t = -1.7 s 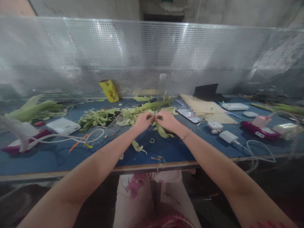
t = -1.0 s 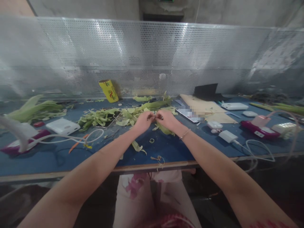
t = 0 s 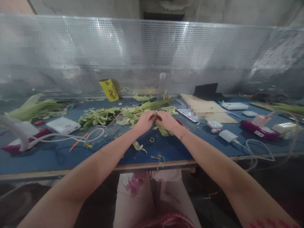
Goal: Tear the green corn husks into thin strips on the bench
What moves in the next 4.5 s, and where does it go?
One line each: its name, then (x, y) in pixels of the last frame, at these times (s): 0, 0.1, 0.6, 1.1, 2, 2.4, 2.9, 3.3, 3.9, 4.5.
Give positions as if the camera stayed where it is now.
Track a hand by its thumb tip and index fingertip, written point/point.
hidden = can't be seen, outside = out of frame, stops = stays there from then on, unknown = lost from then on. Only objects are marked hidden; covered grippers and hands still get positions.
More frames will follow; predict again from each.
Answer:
pale green corn husk piece: (160, 126) (159, 126) (158, 124) (160, 124) (154, 122) (153, 123) (149, 123) (150, 122) (149, 121) (150, 113)
left hand: (155, 118)/(155, 120) (154, 118)/(155, 120) (153, 116)/(154, 118) (152, 117)/(153, 118) (150, 118)/(150, 120) (152, 116)/(148, 121) (152, 115)/(148, 120) (151, 116)/(149, 122) (151, 115)/(147, 121) (150, 118)/(148, 115)
right hand: (157, 119)/(157, 120) (158, 119)/(158, 120) (157, 118)/(156, 119) (158, 116)/(156, 119) (156, 118)/(157, 120) (156, 119)/(160, 124) (155, 123)/(158, 127) (154, 125)/(156, 129) (153, 124)/(156, 129) (167, 122)/(168, 120)

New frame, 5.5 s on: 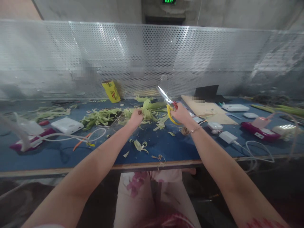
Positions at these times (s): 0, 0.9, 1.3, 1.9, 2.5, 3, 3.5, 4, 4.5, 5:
pale green corn husk piece: (144, 108) (138, 105) (140, 106) (141, 106) (137, 113) (140, 110) (137, 104) (130, 108) (130, 107) (133, 106)
scissors with yellow and red handles: (171, 104) (162, 119) (162, 117) (162, 117) (161, 116) (160, 118) (164, 111) (160, 119) stops
left hand: (145, 115)/(145, 113) (140, 108)/(139, 107) (140, 108)/(141, 107) (141, 109)/(142, 108) (140, 108)/(142, 107) (138, 104)/(141, 107) (140, 105)/(138, 108) (134, 105)/(136, 106) (138, 105)/(138, 106) (142, 106)/(142, 108)
right hand: (170, 111)/(174, 107) (160, 121)/(166, 123) (161, 120)/(165, 120) (162, 119)/(166, 119) (161, 119)/(164, 121) (162, 120)/(165, 122) (162, 115)/(168, 114) (158, 122)/(165, 121) (159, 122)/(167, 122) (159, 121)/(168, 123)

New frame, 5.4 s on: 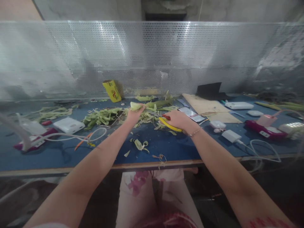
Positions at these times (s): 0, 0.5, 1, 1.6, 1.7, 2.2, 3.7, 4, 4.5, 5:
pale green corn husk piece: (136, 106) (137, 107) (138, 107) (137, 106) (140, 107) (154, 113) (152, 108) (153, 109) (156, 111) (156, 111)
scissors with yellow and red handles: (162, 118) (163, 118) (163, 118) (171, 119) (171, 119) (166, 123) (167, 125) stops
left hand: (144, 107)/(145, 108) (145, 108)/(145, 107) (144, 107)/(143, 106) (139, 102)/(141, 105) (141, 102)/(143, 105) (156, 116)/(158, 115) (153, 111)/(151, 115) (156, 110)/(150, 116) (160, 116)/(157, 118) (157, 116)/(153, 118)
right hand: (160, 121)/(170, 123) (159, 121)/(170, 123) (161, 120)/(170, 123) (171, 119)/(177, 120) (171, 120)/(177, 120) (169, 117)/(171, 118) (156, 123)/(157, 126) (157, 119)/(156, 118) (162, 109)/(165, 105) (162, 108)/(166, 107)

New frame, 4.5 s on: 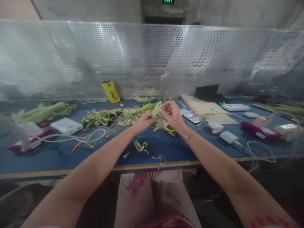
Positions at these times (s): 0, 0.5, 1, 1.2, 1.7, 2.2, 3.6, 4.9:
left hand: (160, 118)/(157, 119) (156, 117)/(152, 119) (154, 118)/(150, 119) (153, 121)/(153, 120) (152, 112)/(149, 118) (155, 113)/(152, 118) (155, 118)/(154, 119) unknown
right hand: (161, 110)/(165, 107) (161, 110)/(166, 109) (158, 117)/(155, 113) (153, 121)/(147, 121) (154, 121)/(153, 120) (156, 113)/(160, 112) (159, 114)/(160, 113) (157, 118)/(152, 118)

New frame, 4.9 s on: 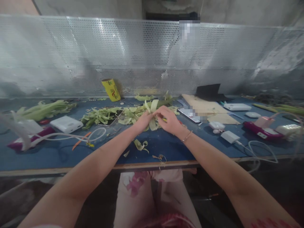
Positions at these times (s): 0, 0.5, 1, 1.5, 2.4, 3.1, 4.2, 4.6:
right hand: (158, 117)/(153, 117) (158, 114)/(158, 101) (157, 114)/(156, 113) (161, 113)/(157, 109) (155, 119)/(153, 121) (158, 120)/(152, 118) (156, 111)/(159, 111) (155, 111)/(161, 113)

